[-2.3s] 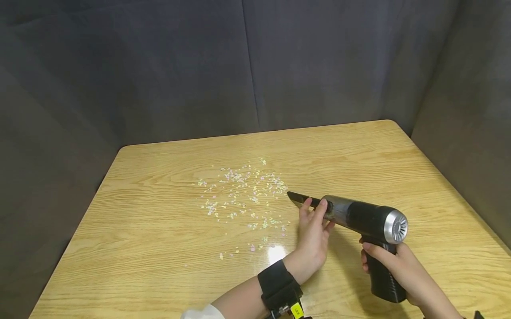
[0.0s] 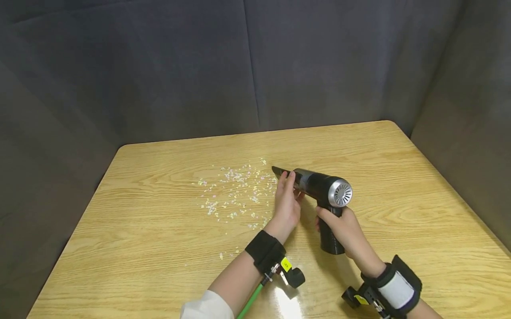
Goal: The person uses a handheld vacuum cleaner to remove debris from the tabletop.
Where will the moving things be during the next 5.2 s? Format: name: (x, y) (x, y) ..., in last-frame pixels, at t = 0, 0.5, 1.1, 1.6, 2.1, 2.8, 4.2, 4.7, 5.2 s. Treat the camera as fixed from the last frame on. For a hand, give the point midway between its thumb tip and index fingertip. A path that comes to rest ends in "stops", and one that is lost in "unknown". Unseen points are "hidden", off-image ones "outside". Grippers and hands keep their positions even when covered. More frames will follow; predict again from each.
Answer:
black and silver handheld vacuum cleaner: (320, 188) (306, 176) (305, 173) (333, 187) (334, 196) (338, 205) (349, 225) (364, 235) (377, 246)
left hand: (288, 171) (279, 162) (277, 163) (303, 175) (302, 183) (298, 191) (301, 211) (310, 219) (316, 227)
right hand: (315, 208) (302, 195) (303, 193) (331, 209) (332, 217) (339, 224) (353, 245) (369, 256) (381, 264)

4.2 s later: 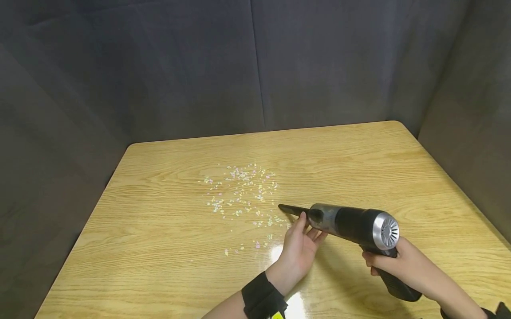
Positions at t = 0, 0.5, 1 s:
black and silver handheld vacuum cleaner: (354, 224) (369, 234) (381, 245)
left hand: (306, 209) (315, 217) (320, 225)
right hand: (357, 244) (374, 255) (386, 264)

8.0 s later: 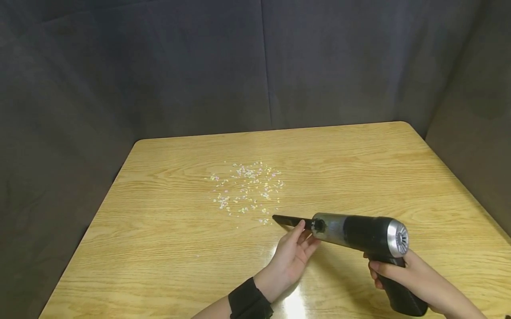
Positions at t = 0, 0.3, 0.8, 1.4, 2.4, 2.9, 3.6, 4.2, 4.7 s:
black and silver handheld vacuum cleaner: (362, 233) (356, 233) (351, 232) (361, 225) (340, 213) (345, 214) (349, 206) (340, 198) (333, 189)
left hand: (304, 218) (299, 219) (296, 217) (307, 208) (293, 198) (298, 197) (307, 188) (303, 181) (298, 176)
right hand: (363, 253) (357, 251) (352, 252) (359, 247) (335, 233) (339, 234) (340, 225) (331, 216) (325, 208)

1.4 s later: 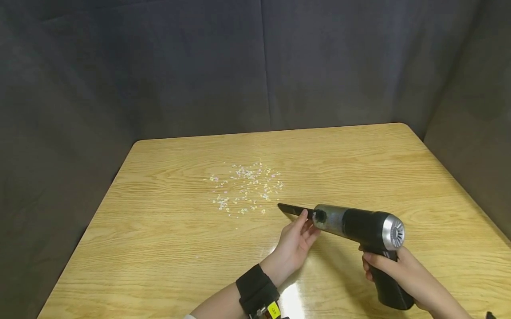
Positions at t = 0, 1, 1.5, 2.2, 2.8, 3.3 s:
black and silver handheld vacuum cleaner: (360, 226) (340, 214) (345, 215) (348, 207) (340, 199) (332, 191)
left hand: (306, 209) (293, 199) (298, 198) (306, 189) (302, 182) (297, 177)
right hand: (358, 248) (334, 234) (338, 235) (339, 226) (330, 217) (324, 209)

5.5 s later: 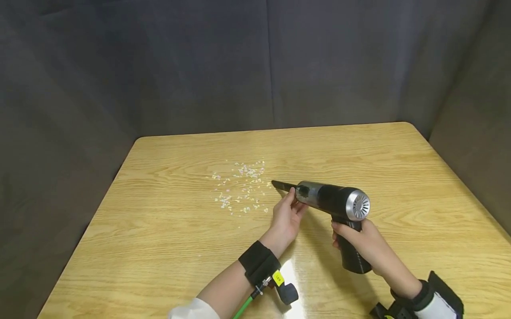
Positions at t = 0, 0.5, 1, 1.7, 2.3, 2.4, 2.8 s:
black and silver handheld vacuum cleaner: (334, 200) (319, 196) (309, 182) (306, 181) (307, 187) (305, 186) (300, 186)
left hand: (295, 187) (287, 182) (282, 170) (281, 171) (277, 178) (276, 178) (273, 176)
right hand: (330, 222) (317, 217) (306, 202) (305, 201) (305, 207) (303, 206) (298, 206)

